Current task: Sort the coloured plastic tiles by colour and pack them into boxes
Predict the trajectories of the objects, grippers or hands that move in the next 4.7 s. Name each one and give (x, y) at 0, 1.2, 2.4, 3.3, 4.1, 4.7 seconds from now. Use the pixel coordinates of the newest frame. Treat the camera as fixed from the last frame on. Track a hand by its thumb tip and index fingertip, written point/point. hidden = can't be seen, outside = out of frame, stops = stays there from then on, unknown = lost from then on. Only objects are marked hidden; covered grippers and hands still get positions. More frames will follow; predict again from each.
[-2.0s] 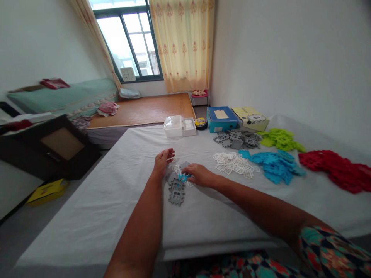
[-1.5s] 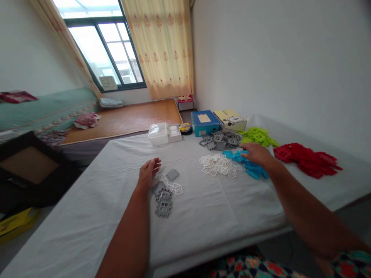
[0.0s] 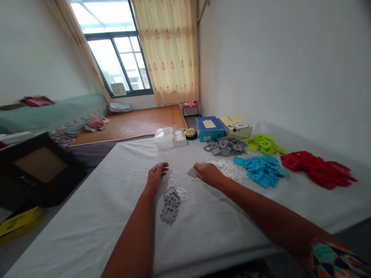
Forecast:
grey lattice tiles: (170, 209) (186, 188) (191, 185) hidden hidden hidden
solid grey tile: hidden hidden hidden (189, 185) (197, 181) (210, 152)
left hand: (163, 163)/(167, 164) (162, 165)/(166, 167) (166, 167)/(168, 168) stops
right hand: (197, 171)/(197, 171) (185, 191)/(181, 186) (213, 149)/(211, 144) (217, 151)/(222, 138) (198, 191)/(193, 177) (212, 156)/(209, 151)

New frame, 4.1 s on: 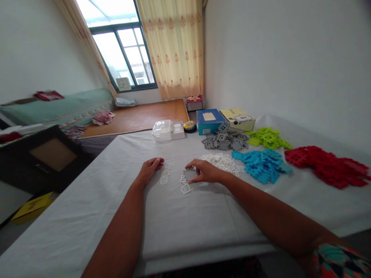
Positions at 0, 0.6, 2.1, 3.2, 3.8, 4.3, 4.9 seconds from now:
solid grey tile: (190, 174) (207, 145) hidden hidden hidden hidden hidden
white square frame tile: (185, 189) (185, 189) (193, 185) (181, 183) stops
white window tile: (184, 179) (184, 179) (184, 179) (184, 179) (202, 158) hidden hidden
small white tile: (168, 166) (168, 166) (168, 166) hidden hidden hidden (156, 164)
left hand: (161, 159)/(163, 161) (162, 159)/(164, 161) (162, 160)/(165, 162) (172, 159)/(175, 160) (159, 156)/(160, 155) (163, 157)/(165, 155) (153, 156)/(155, 155)
right hand: (189, 184)/(186, 170) (207, 149)/(204, 144) (195, 178)/(191, 171) (192, 168)/(188, 166) (200, 161)/(198, 159) (187, 177)/(182, 174) (198, 184)/(194, 179)

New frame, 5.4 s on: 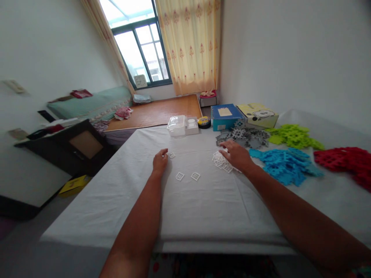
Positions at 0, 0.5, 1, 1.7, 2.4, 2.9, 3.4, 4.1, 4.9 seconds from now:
small white tile: (172, 155) (184, 163) (184, 161) hidden hidden hidden hidden hidden hidden
left hand: (167, 155)/(170, 150) (175, 155)/(178, 151) (182, 159)/(185, 157) (180, 153)/(181, 152) (179, 154)/(180, 150) (180, 156)/(183, 152) stops
right hand: (218, 153)/(217, 151) (197, 183)/(195, 179) (217, 151)/(215, 145) (210, 164)/(206, 162) (192, 187)/(188, 180) (216, 156)/(213, 154) (247, 148)/(239, 147) (218, 150)/(216, 146) (243, 146)/(235, 143)

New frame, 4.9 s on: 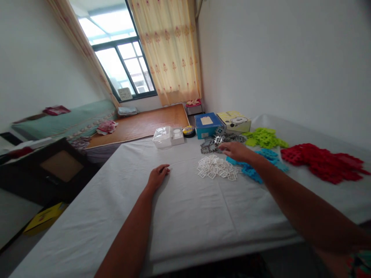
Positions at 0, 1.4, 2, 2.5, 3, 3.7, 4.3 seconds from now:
white cardboard box: (177, 137) (177, 137) (178, 136) (180, 151) (180, 167) (180, 165) (184, 165)
white moulded box insert: (177, 133) (177, 133) (178, 133) (180, 146) (180, 159) (158, 167) (158, 168)
left hand: (167, 169)/(169, 167) (176, 150)/(178, 147) (177, 145)/(179, 139) (180, 156)/(181, 156) (185, 167)/(179, 163) (159, 165)/(153, 163) (175, 170)/(176, 162)
right hand: (223, 153)/(217, 150) (202, 190)/(197, 192) (204, 192)/(198, 193) (205, 191)/(198, 194) (205, 189)/(198, 193) (213, 161)/(209, 155) (206, 173)/(204, 164)

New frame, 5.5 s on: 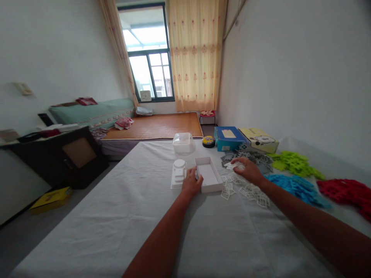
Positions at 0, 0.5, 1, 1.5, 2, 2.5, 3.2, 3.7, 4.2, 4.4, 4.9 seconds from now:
handful of white tiles: (234, 166) (201, 170) (208, 177) (208, 177) (208, 177) (208, 177) (208, 177) (208, 177) hidden hidden hidden
handful of white tiles: hidden hidden (230, 184) (231, 182) (227, 185) (229, 181) (236, 177) (224, 153) (207, 169) hidden hidden
right hand: (234, 167)/(230, 164) (202, 169)/(199, 165) (221, 153)/(218, 152) (234, 189)/(237, 174) (222, 197)/(218, 178) (224, 185)/(222, 180) (232, 177)/(232, 177) (214, 156)/(219, 156) (212, 170)/(202, 161) (235, 166)/(229, 161) (259, 190)/(250, 183)

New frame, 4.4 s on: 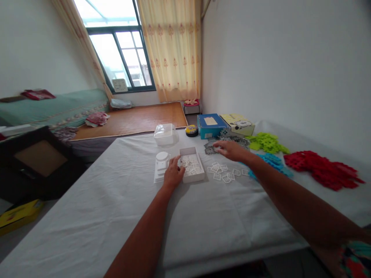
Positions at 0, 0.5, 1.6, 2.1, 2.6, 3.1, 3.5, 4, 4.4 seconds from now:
white moulded box insert: (161, 166) (161, 166) (161, 166) (161, 166) (165, 165) (163, 165) (164, 165) (164, 164) (168, 154)
handful of white tiles: (224, 174) (224, 174) (220, 161) (200, 143) (192, 162) hidden hidden hidden hidden
left hand: (181, 167)/(181, 156) (181, 167)/(182, 156) (181, 167)/(181, 157) (182, 168)/(182, 157) (164, 160)/(164, 152) (170, 167)/(161, 158) (167, 167)/(159, 158) (166, 166)/(159, 158) (169, 158)/(164, 148)
right hand: (216, 153)/(211, 149) (238, 171)/(230, 167) (216, 164)/(215, 165) (194, 143)/(195, 146) (206, 144)/(203, 146) (207, 156)/(204, 157) (223, 166)/(226, 164) (225, 159)/(223, 158) (207, 149)/(204, 145)

